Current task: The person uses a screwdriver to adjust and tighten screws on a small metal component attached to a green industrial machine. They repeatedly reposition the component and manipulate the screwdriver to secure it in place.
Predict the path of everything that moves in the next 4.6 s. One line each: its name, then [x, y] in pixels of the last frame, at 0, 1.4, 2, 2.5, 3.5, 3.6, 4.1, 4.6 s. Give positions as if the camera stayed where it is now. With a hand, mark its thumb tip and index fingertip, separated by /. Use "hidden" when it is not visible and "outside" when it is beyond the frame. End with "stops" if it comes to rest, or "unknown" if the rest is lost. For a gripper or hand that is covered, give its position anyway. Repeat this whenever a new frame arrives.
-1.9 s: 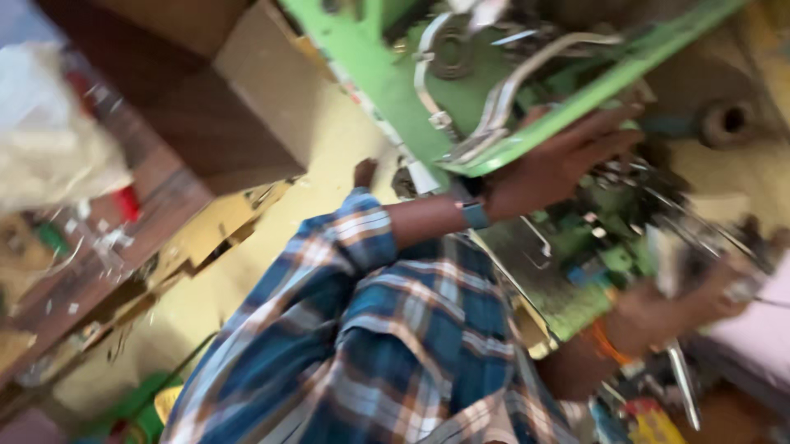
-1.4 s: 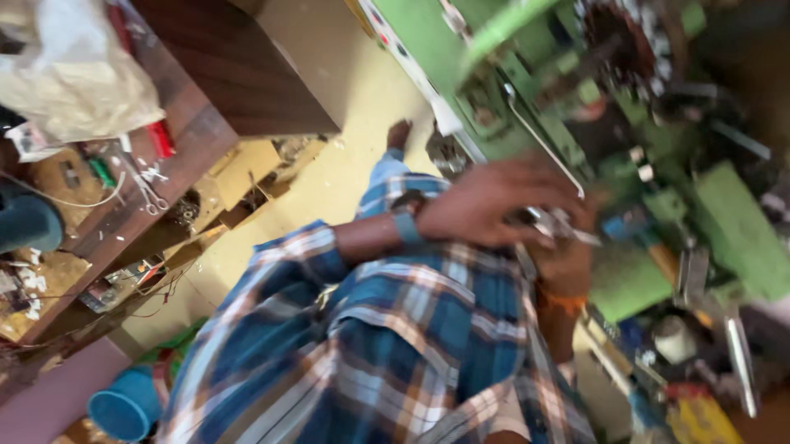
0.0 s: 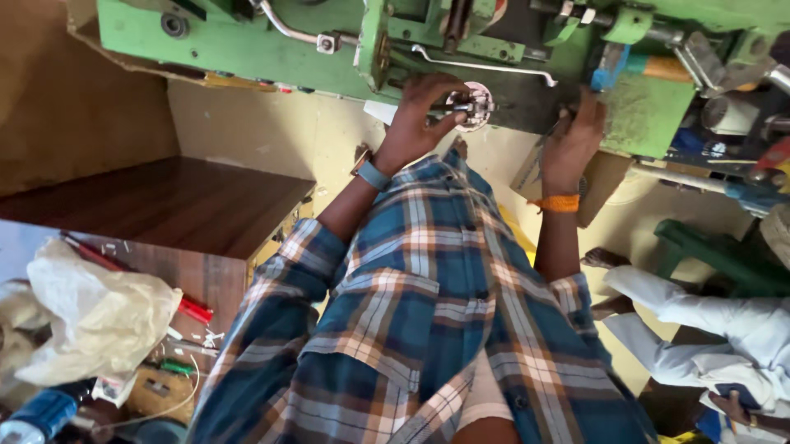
L-shaped hex key: hidden [475, 111] [480, 120] [485, 128] [549, 118] [557, 117] [487, 111] [493, 112]
left hand: [463, 118]/[466, 88] [449, 125]/[463, 89] [460, 129]/[467, 97] [470, 133]/[474, 99] [465, 129]/[469, 99] [466, 130]/[472, 99] [469, 141]/[488, 94] [474, 136]/[479, 100]
right hand: [564, 115]/[581, 86] [478, 118]/[475, 127] [478, 126]/[475, 138] [482, 131]/[475, 136] [546, 143]/[536, 142] [559, 137]/[556, 131] [511, 117]/[506, 107] [513, 117]/[498, 110]

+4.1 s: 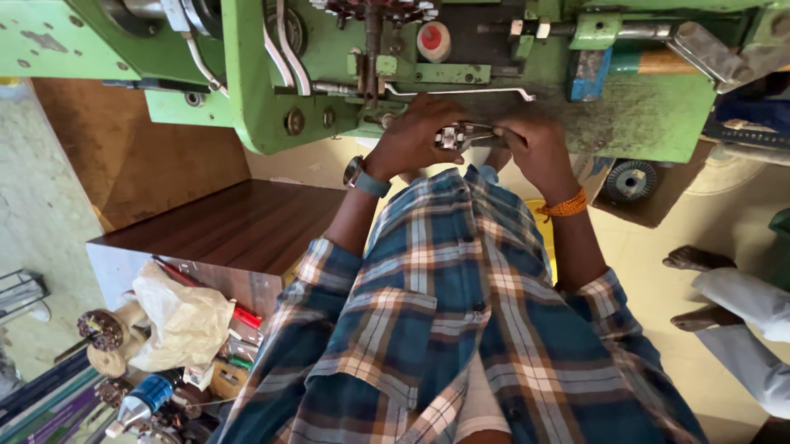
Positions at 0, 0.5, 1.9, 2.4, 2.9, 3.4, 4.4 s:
round metal fixture with plate and pins: [453, 136] [456, 135] [450, 134] [443, 135] [441, 132] [441, 132] [430, 129]
L-shaped hex key: [483, 127] [488, 127] [505, 115] stops
left hand: [458, 163]/[470, 115] [464, 156]/[466, 120] [466, 143]/[469, 111] [468, 118]/[461, 104] [466, 130]/[464, 117] [469, 126]/[463, 116] [410, 139]/[443, 127]
right hand: [506, 131]/[498, 122] [504, 133]/[491, 126] [523, 113]/[527, 100] [465, 142]/[460, 143] [460, 135]/[457, 138] [458, 135]/[457, 135] [568, 270]/[560, 265]

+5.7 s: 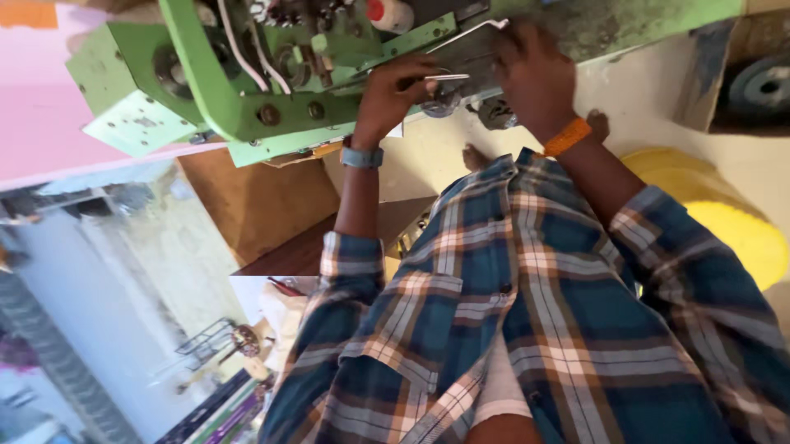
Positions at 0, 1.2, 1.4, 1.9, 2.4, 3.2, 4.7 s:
round metal fixture with plate and pins: [441, 92] [441, 73] [441, 73] [441, 73] [428, 78] [448, 81] [439, 82]
L-shaped hex key: hidden hidden hidden [546, 29] [466, 83] hidden [505, 69]
left hand: [437, 83]/[438, 67] [454, 104]/[440, 97] [477, 91]/[475, 87] [480, 80]/[468, 68] [418, 76]/[414, 54] [441, 97]/[442, 63] [422, 89]/[418, 84]
right hand: [501, 62]/[502, 47] [484, 55]/[480, 44] [488, 51]/[487, 42] [525, 50]/[517, 59] [480, 79]/[480, 71] [465, 64]/[463, 58] [525, 73]/[525, 65]

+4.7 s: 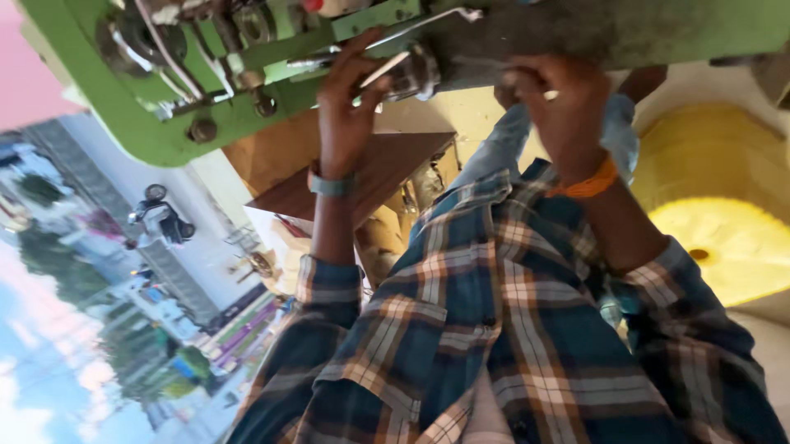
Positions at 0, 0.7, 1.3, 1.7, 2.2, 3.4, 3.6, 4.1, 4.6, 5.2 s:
round metal fixture with plate and pins: [409, 73] [390, 77] [407, 76] [410, 76] [423, 56] [425, 49] [430, 58] [438, 51] [447, 55] [471, 18]
L-shaped hex key: [488, 63] [429, 100] [437, 101] [446, 35] hidden [420, 67] [456, 34] stops
left hand: [387, 82]/[384, 74] [362, 77]/[364, 61] [383, 85]/[386, 66] [396, 76]/[396, 55] [424, 79]/[407, 44] [433, 66]/[408, 36] [437, 76]/[410, 60] [433, 76]/[409, 60] [432, 77]/[418, 47] [440, 10]/outside
right hand: [509, 71]/[510, 62] [438, 115]/[438, 101] [436, 109]/[438, 97] [470, 55]/[473, 45] [467, 44]/[460, 23] [485, 23]/[491, 11] [493, 36]/[497, 31] [474, 38]/[475, 27] [485, 37]/[477, 22] [493, 1]/outside

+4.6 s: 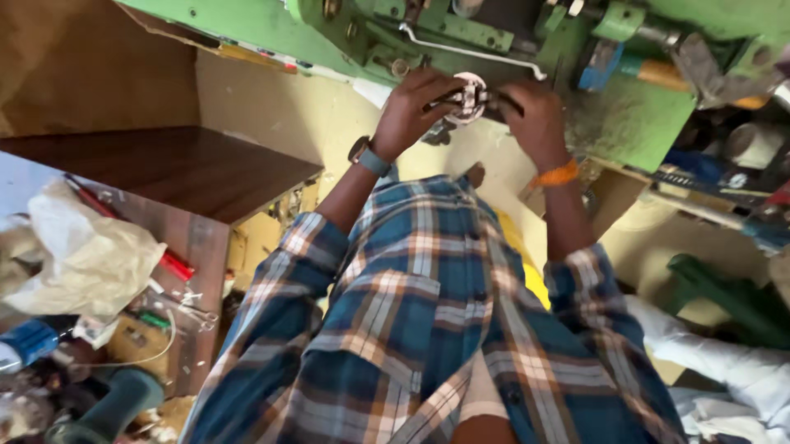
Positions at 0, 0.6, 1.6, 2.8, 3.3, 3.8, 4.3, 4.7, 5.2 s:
round metal fixture with plate and pins: [464, 97] [489, 83] [433, 102] [389, 84] [392, 75] [410, 82] [417, 90] stops
L-shaped hex key: [557, 74] [557, 74] [557, 74] [557, 74] [557, 74] [557, 74] [526, 110] [492, 102] [484, 106]
left hand: [453, 107]/[461, 79] [480, 63]/[474, 53] [403, 102]/[410, 87] [377, 74]/[386, 56] [389, 63]/[397, 43] [388, 76]/[394, 56] [396, 86]/[402, 69] [398, 88]/[405, 69] [403, 93]/[410, 76]
right hand: [494, 101]/[497, 88] [515, 81]/[521, 70] [460, 113]/[463, 100] unknown

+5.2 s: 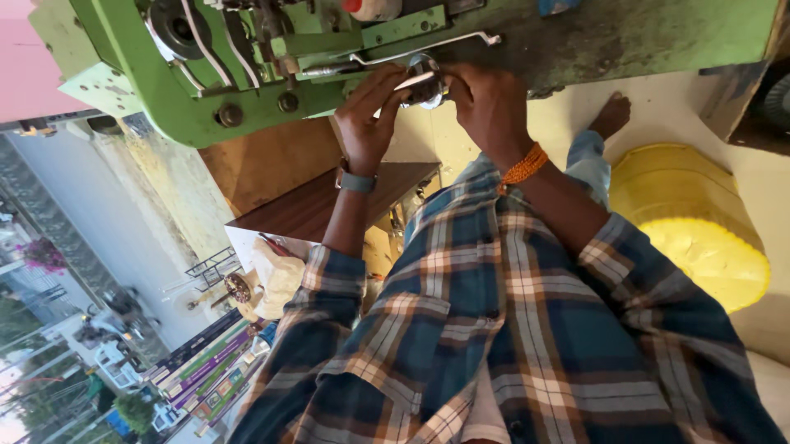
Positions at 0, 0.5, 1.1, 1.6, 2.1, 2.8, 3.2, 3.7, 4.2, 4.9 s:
round metal fixture with plate and pins: [422, 81] [421, 80] [437, 69] [432, 59] [437, 64] [413, 76] stops
L-shaped hex key: [444, 79] [445, 84] [448, 66] [451, 52] [454, 69] [509, 25] outside [537, 13] [529, 30] [529, 30]
left hand: [405, 90]/[401, 72] [406, 79]/[403, 61] [432, 63]/[422, 47] [433, 43]/[417, 43] [438, 45]/[421, 43] [483, 84]/[484, 65] [436, 112]/[435, 104] [490, 160]/[486, 145] [467, 149]/[473, 144] [504, 186]/[511, 176]
right hand: [450, 79]/[443, 68] [455, 81]/[450, 81] [491, 67]/[484, 51] [449, 77]/[459, 67] [470, 75]/[478, 70] outside outside outside outside outside

